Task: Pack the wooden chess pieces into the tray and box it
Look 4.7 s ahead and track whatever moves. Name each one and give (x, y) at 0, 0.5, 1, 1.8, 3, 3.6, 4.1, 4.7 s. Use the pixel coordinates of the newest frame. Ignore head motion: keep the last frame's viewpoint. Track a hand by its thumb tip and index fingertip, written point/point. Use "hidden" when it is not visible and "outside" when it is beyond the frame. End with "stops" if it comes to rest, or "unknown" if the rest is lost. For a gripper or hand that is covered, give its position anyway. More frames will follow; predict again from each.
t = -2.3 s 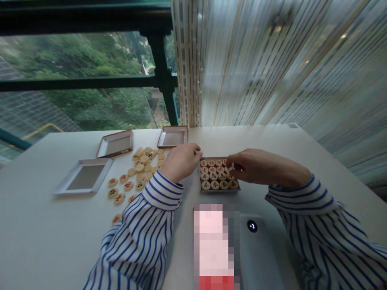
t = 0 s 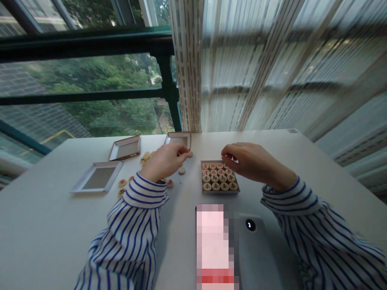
left hand: (188, 154)/(188, 155) (182, 160)/(183, 160) (182, 166)/(180, 167) (187, 171)/(183, 169) (186, 163)/(182, 163) (183, 169)/(182, 169) (180, 171)/(181, 167) (184, 171)/(183, 169)
right hand: (228, 157)/(226, 159) (224, 159)/(222, 159) (208, 158)/(207, 156) (215, 220)/(215, 208) (220, 235)/(221, 220) (231, 204)/(235, 197) (208, 168)/(212, 167) (205, 167)/(210, 167)

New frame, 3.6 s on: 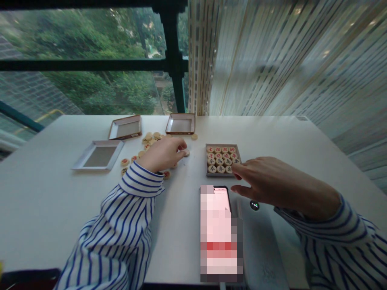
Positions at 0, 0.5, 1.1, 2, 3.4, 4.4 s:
round wooden chess piece with dark character: (187, 153) (186, 152) (187, 154) (190, 145) (207, 135) (206, 133)
left hand: (187, 151)/(186, 151) (184, 153)/(185, 149) (188, 154)/(186, 152) (191, 146)/(194, 141) (208, 139)/(209, 132) (206, 135)/(209, 130)
right hand: (237, 186)/(240, 180) (216, 149)/(220, 149) (212, 149)/(217, 150) (224, 142)/(226, 142) (234, 138)/(233, 137) (233, 140)/(233, 139)

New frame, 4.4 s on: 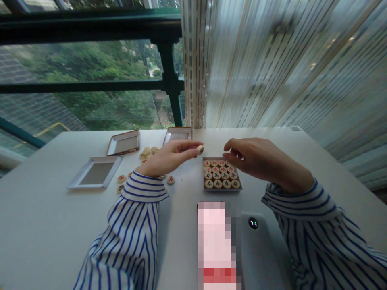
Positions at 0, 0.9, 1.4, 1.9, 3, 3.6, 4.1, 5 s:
round wooden chess piece with dark character: (201, 149) (190, 151) (188, 151) (188, 149) (191, 152) (189, 153) stops
left hand: (201, 151)/(205, 145) (191, 152)/(194, 149) (187, 152)/(192, 149) (186, 149)/(192, 147) (187, 151)/(191, 150) (185, 151)/(190, 150) (184, 151)/(187, 147) (162, 149)/(164, 147)
right hand: (228, 155)/(228, 153) (216, 154)/(214, 152) (206, 154)/(204, 151) (194, 156)/(190, 146) (191, 158)/(189, 149) (190, 160)/(186, 150) (190, 159)/(187, 151) (190, 159)/(190, 155)

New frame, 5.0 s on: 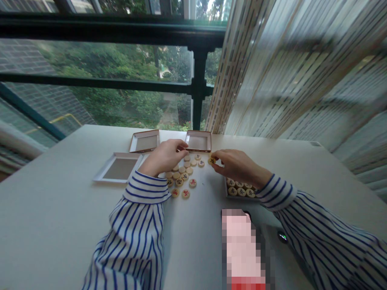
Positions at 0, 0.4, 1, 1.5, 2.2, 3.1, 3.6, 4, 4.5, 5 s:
round wooden chess piece with dark character: (212, 160) (212, 162) (215, 155) (213, 155) (207, 170) stops
round wooden chess piece with dark character: (201, 164) (201, 164) (201, 164) (201, 164) (201, 164) (201, 164) (202, 162) (205, 157) (212, 156) (230, 159)
left hand: (188, 152)/(188, 150) (189, 153)/(188, 152) (188, 153)/(187, 152) (186, 153)/(184, 152) (182, 152)/(182, 150) (190, 156)/(190, 152) (190, 156)/(190, 151) (189, 152)/(190, 148) (197, 149)/(198, 145) (217, 155)/(217, 150)
right hand: (214, 165)/(213, 161) (212, 165)/(214, 162) (215, 158)/(216, 155) (213, 158)/(215, 155) (208, 172)/(210, 170) (203, 165)/(205, 162) (201, 164)/(204, 164) (203, 161)/(207, 160) (211, 159)/(212, 156) (230, 163)/(229, 156)

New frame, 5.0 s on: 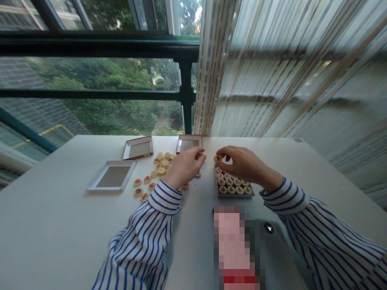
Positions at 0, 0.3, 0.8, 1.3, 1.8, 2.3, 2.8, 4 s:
round wooden chess piece with dark character: (217, 159) (227, 163) (234, 164) (240, 162) (239, 163) (239, 163) (240, 164) (245, 174)
left hand: (205, 156)/(206, 151) (215, 158)/(214, 157) (229, 161)/(230, 165) (239, 161)/(240, 162) (240, 165)/(238, 163) (239, 162)/(237, 162) (239, 163)/(238, 164) (217, 164)/(216, 160)
right hand: (218, 162)/(217, 156) (228, 168)/(226, 161) (234, 169)/(232, 162) (241, 168)/(236, 162) (240, 170)/(236, 164) (240, 168)/(237, 163) (241, 169)/(236, 164) (244, 175)/(243, 172)

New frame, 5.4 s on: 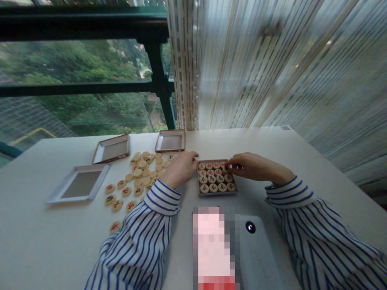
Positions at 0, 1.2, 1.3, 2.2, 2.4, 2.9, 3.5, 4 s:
round wooden chess piece with dark character: (228, 168) (228, 169) (228, 169) (228, 170) (228, 171) (228, 171) (227, 177) (228, 177)
right hand: (230, 171)/(226, 171) (230, 172)/(227, 173) (230, 172)/(226, 172) (229, 171)/(222, 170) (230, 171)/(222, 170) (230, 171)/(221, 169) (233, 177)/(223, 177) (232, 179)/(224, 179)

